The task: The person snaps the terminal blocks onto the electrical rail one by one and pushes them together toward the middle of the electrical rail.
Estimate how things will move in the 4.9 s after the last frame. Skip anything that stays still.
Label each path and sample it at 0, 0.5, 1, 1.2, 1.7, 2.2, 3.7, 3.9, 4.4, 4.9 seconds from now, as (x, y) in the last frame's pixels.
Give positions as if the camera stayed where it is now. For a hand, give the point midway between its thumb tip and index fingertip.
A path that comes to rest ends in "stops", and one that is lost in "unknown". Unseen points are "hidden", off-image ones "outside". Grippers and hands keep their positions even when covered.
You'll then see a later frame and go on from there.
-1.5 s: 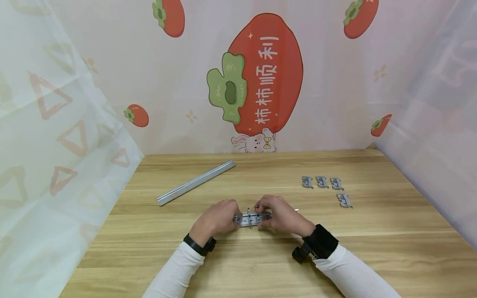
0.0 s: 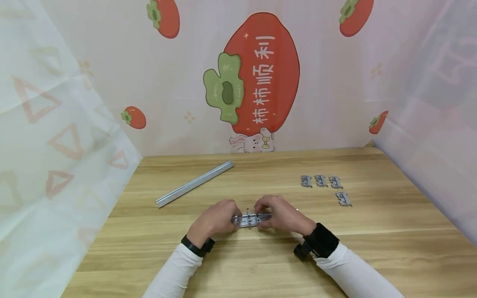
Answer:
right hand: (254, 221) (253, 222) (252, 222) (252, 221) (251, 222) (251, 222) (296, 201) (311, 200) (329, 203) (331, 200)

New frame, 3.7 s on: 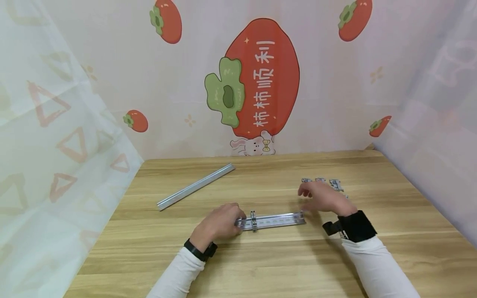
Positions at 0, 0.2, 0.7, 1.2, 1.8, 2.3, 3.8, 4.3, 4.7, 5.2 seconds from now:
gray terminal block: hidden hidden hidden hidden (340, 197) (341, 198) (314, 195) (306, 194) (299, 192) (293, 190)
right hand: (297, 203) (312, 202) (330, 206) (331, 203) (337, 204) (338, 204) (308, 199) (300, 199) (293, 196) (289, 193)

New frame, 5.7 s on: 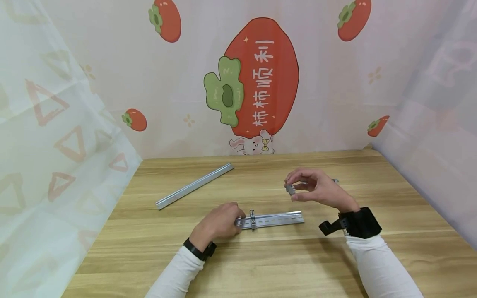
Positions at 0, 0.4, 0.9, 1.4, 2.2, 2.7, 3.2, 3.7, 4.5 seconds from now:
gray terminal block: (290, 189) (289, 189) (288, 189) (285, 192) (279, 195) (272, 198) (267, 205) (263, 212) (261, 214)
right hand: (287, 192) (287, 192) (286, 190) (283, 193) (277, 197) (271, 202) (265, 208) (260, 215) (259, 219)

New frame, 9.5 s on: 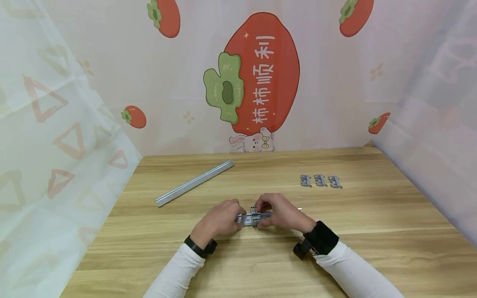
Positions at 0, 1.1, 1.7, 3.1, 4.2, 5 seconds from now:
left hand: (238, 225) (248, 219) (248, 221) (237, 223) (206, 228) (201, 231)
right hand: (254, 219) (255, 220) (254, 221) (265, 217) (300, 218) (296, 220)

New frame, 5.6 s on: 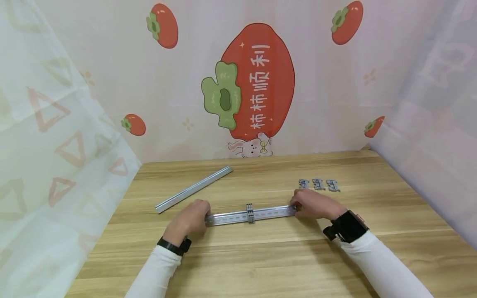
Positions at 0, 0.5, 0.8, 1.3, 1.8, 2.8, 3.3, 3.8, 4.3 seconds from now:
silver slotted metal rail: (250, 215) (248, 205) (247, 201) (247, 196) stops
gray terminal block: (248, 213) (245, 203) (244, 198) (244, 193) stops
gray terminal block: (250, 213) (248, 203) (247, 198) (247, 193) stops
gray terminal block: (253, 213) (250, 203) (249, 198) (249, 193) stops
left hand: (199, 226) (200, 216) (201, 211) (203, 205) (201, 205) (185, 189) (183, 198) (181, 199) (180, 201)
right hand: (290, 213) (285, 203) (284, 197) (283, 192) (285, 190) (295, 200) stops

